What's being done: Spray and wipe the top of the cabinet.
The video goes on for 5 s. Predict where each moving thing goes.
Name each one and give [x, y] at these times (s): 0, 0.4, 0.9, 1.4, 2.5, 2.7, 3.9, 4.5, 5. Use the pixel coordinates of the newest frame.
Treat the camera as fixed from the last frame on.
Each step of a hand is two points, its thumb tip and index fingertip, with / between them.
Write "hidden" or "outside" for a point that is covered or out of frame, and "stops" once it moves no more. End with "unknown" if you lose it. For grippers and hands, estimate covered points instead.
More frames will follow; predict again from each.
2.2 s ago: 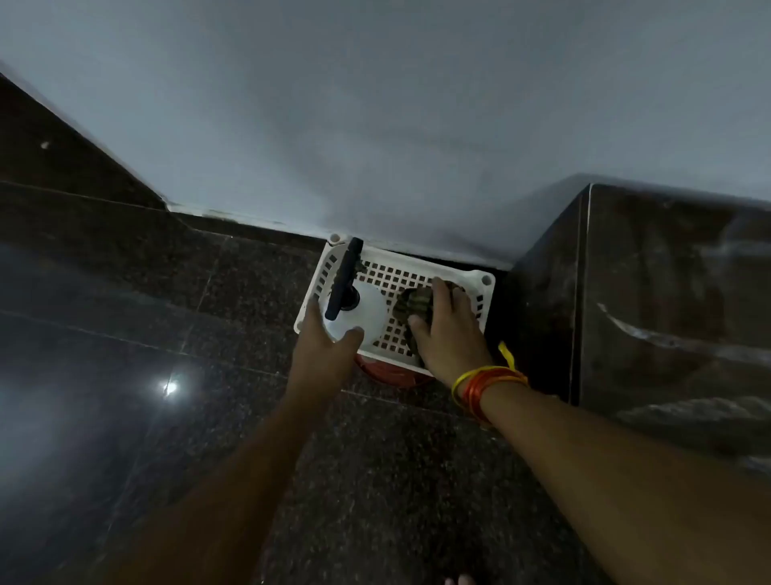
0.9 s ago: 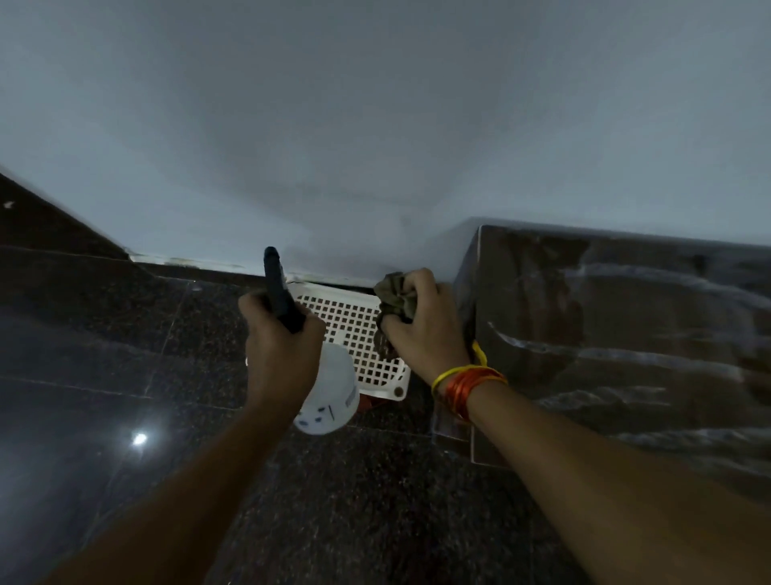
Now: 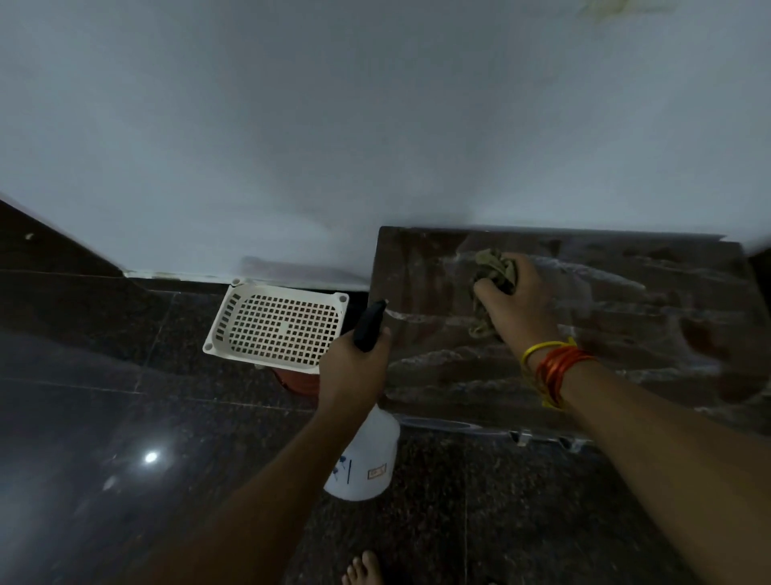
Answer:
white spray bottle with black nozzle: [363, 422] [385, 467] [295, 485] [246, 515] [422, 395] [398, 410] [397, 527] [325, 455] [309, 426]
olive green patterned cloth: [492, 282] [549, 300] [532, 339] [535, 343] [633, 319] [618, 313] [555, 349] [452, 367] [469, 361]
left hand: [386, 327]/[386, 350] [410, 377]/[410, 391] [398, 447]/[383, 442] [351, 475]/[343, 459] [470, 303]/[463, 341] [436, 315]/[432, 348] [440, 446]/[432, 472] [346, 385]/[350, 400] [332, 357]/[331, 380]
right hand: [475, 278]/[484, 263] [546, 297]/[548, 284] [526, 334]/[534, 322] [531, 342]/[537, 326] [628, 319]/[636, 298] [614, 311]/[620, 294] [547, 349]/[567, 321] [417, 384]/[434, 362] [447, 380]/[462, 357]

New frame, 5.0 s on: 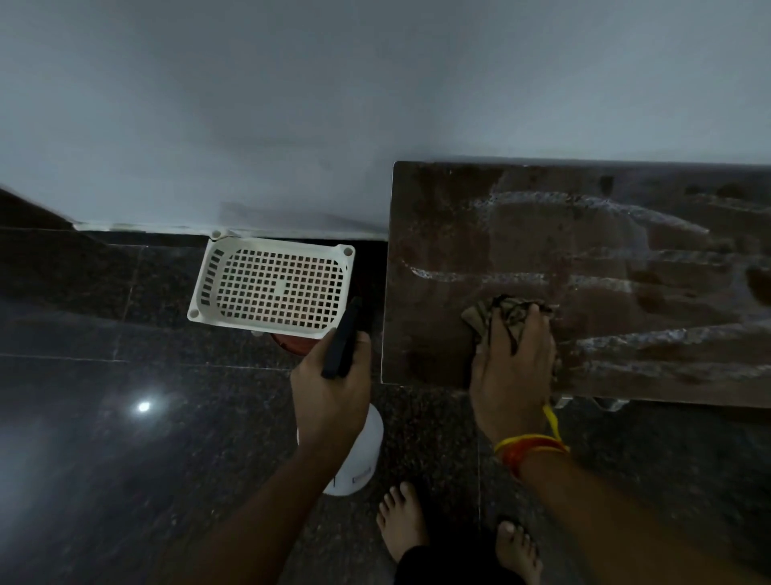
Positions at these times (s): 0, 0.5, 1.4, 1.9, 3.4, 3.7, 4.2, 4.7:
white spray bottle with black nozzle: [341, 419] [326, 414] [319, 355] [317, 336] [327, 283] [330, 276] [338, 295] [356, 337]
olive green patterned cloth: [511, 324] [416, 338] [417, 262] [417, 314] [417, 169] [474, 167] [483, 207] [487, 232]
left hand: [360, 333]/[361, 361] [342, 329]/[347, 348] [337, 277]/[339, 296] [335, 260]/[337, 276] [345, 203]/[348, 224] [347, 193]/[349, 213] [355, 206]/[358, 224] [374, 242]/[380, 265]
right hand: [486, 346]/[501, 319] [401, 370]/[403, 342] [397, 283]/[408, 256] [391, 335]/[401, 308] [396, 192]/[406, 165] [459, 185]/[472, 156] [465, 228]/[479, 206] [470, 256]/[482, 233]

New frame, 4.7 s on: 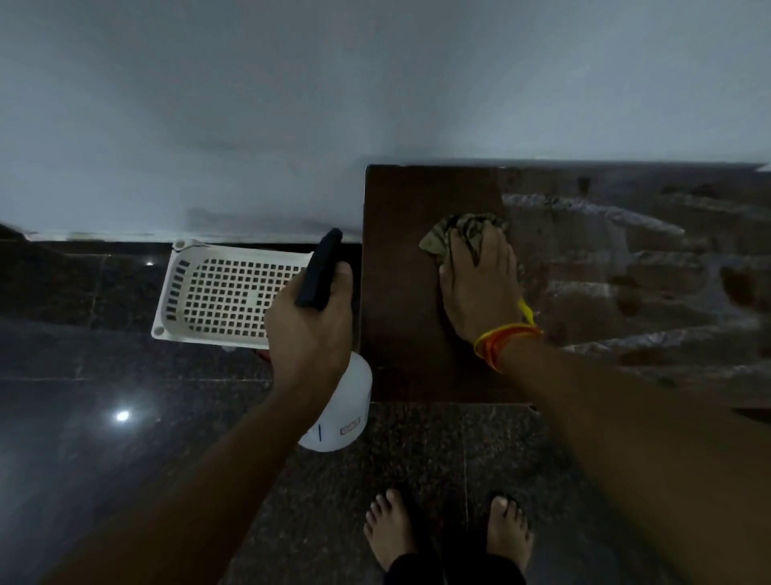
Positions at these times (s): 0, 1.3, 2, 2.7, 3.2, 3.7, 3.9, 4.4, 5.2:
white spray bottle with black nozzle: [326, 364] [462, 423] [506, 427] [548, 397] [529, 371] [505, 336] [506, 325] [497, 286] [492, 258]
olive green patterned cloth: [465, 239] [525, 309] [532, 313] [545, 345] [542, 285] [543, 242] [541, 260] [537, 201] [525, 202]
left hand: [343, 260]/[350, 285] [474, 307]/[481, 334] [513, 306]/[519, 337] [546, 277]/[558, 306] [538, 258]/[546, 284] [514, 229]/[522, 252] [515, 220]/[522, 240] [511, 183]/[514, 206] [508, 158]/[514, 181]
right hand: [448, 265]/[460, 239] [510, 336]/[516, 300] [516, 343]/[525, 308] [532, 372]/[532, 342] [522, 314]/[533, 280] [528, 264]/[533, 240] [527, 284]/[534, 257] [523, 222]/[532, 200] [505, 224]/[512, 201]

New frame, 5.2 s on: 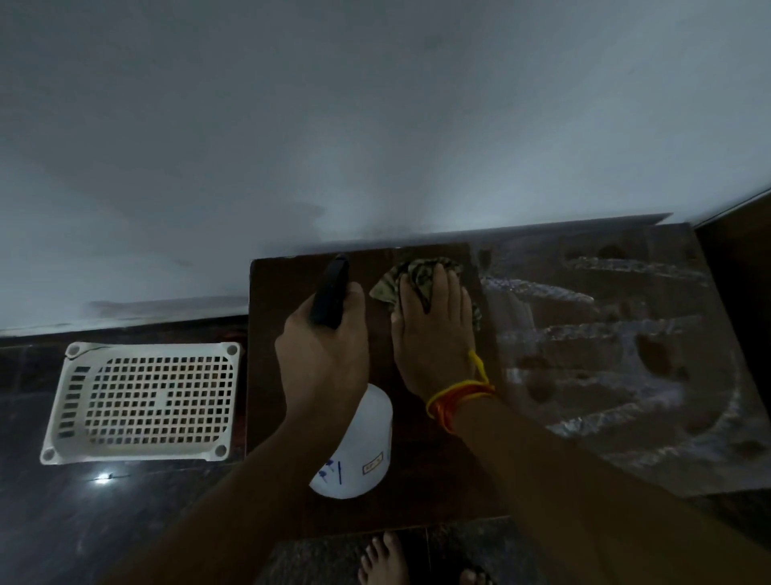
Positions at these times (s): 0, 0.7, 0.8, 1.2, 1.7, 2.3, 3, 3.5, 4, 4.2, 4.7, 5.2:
white spray bottle with black nozzle: [342, 402] [345, 403] [350, 403] [376, 411] [427, 494] outside outside outside [535, 558] [530, 533] [535, 494] [516, 463]
olive green patterned cloth: [422, 285] [426, 251] [419, 252] [462, 272] [482, 335] [518, 442] [534, 436] [530, 407] [527, 360] [528, 365] [521, 311] [503, 246]
left hand: [357, 278]/[362, 307] [356, 284]/[359, 309] [361, 285]/[365, 309] [389, 285]/[393, 311] [432, 356]/[442, 388] [471, 446]/[483, 490] [505, 494]/[521, 535] [533, 477]/[550, 526] [528, 405]/[541, 440] [524, 385]/[534, 415] [521, 350]/[535, 379] [507, 331]/[516, 358]
right hand: [401, 313]/[411, 282] [402, 281]/[413, 248] [398, 282]/[405, 247] [447, 301]/[454, 272] [467, 367]/[470, 329] [508, 481]/[504, 436] [521, 475]/[522, 429] [512, 443]/[520, 401] [510, 390]/[514, 349] [509, 398]/[519, 357] [504, 339]/[511, 303] [484, 271]/[490, 240]

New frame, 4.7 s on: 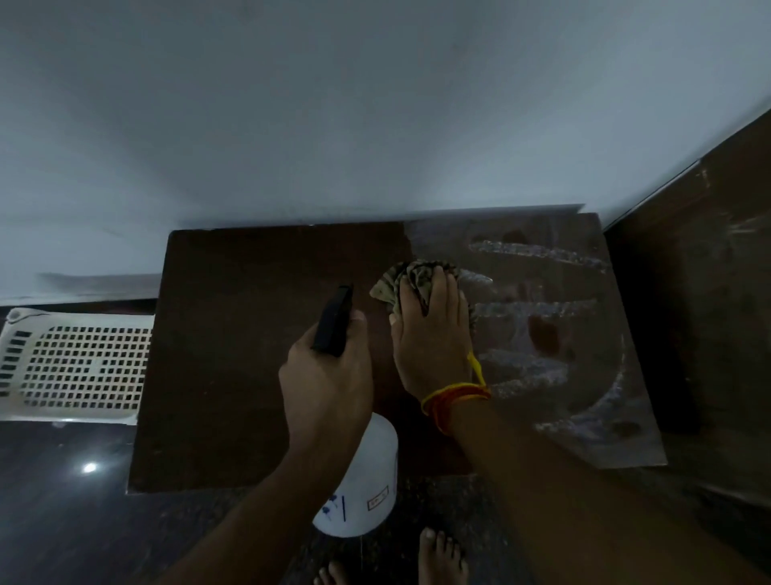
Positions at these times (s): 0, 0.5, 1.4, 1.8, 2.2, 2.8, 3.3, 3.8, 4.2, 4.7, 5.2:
white spray bottle with black nozzle: [347, 434] [338, 407] [344, 539] outside outside [486, 555] outside [387, 517] [377, 418] [478, 411] [466, 558]
olive green patterned cloth: [419, 288] [412, 228] [424, 392] [432, 437] [558, 408] [697, 355] [704, 367] [704, 361] [717, 351] [754, 342] [742, 363]
left hand: [361, 306]/[360, 329] [352, 289]/[357, 314] [359, 376]/[367, 417] [385, 433]/[396, 471] [487, 448]/[488, 495] [594, 475]/[564, 491] [566, 584]/[508, 520] [517, 460]/[471, 458] [508, 339]/[455, 354] [624, 359]/[578, 362] [601, 561]/[557, 522]
right hand: [400, 314]/[413, 282] [391, 251]/[402, 222] [398, 427]/[408, 387] [391, 499]/[405, 449] [544, 442]/[549, 398] [678, 375]/[705, 334] [686, 391]/[710, 348] [684, 387]/[707, 344] [702, 377]/[719, 330] [729, 368]/[752, 322] [721, 388]/[746, 342]

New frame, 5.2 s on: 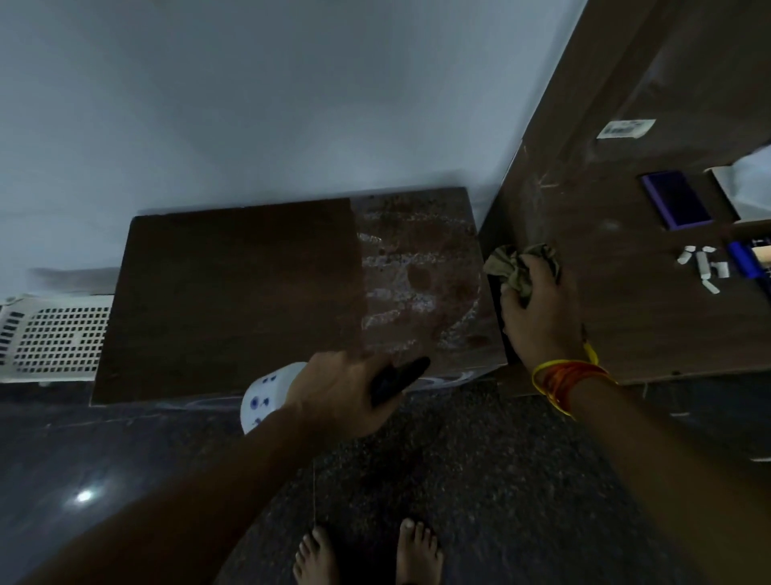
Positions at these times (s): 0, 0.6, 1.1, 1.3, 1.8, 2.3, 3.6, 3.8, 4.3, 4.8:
white spray bottle with black nozzle: [311, 397] [254, 442] [290, 401] [287, 389] [291, 377] [289, 357] [289, 292] [294, 289] [288, 262] [289, 259]
olive green patterned cloth: [520, 267] [413, 326] [390, 318] [387, 338] [387, 329] [385, 322] [377, 286] [375, 249] [371, 227] [369, 208]
left hand: [401, 391]/[388, 381] [308, 374]/[301, 394] [312, 322]/[308, 355] [309, 309]/[308, 342] [312, 292]/[315, 326] [309, 272]/[312, 303] [302, 215]/[304, 238] [308, 211]/[310, 234] [296, 188]/[299, 207] [299, 189]/[303, 209]
right hand: [507, 284]/[524, 253] [404, 349]/[414, 320] [366, 338]/[378, 307] [364, 361]/[376, 333] [362, 345]/[375, 323] [359, 343]/[372, 318] [351, 304]/[364, 281] [353, 264]/[364, 243] [354, 244]/[363, 222] [353, 226]/[361, 206]

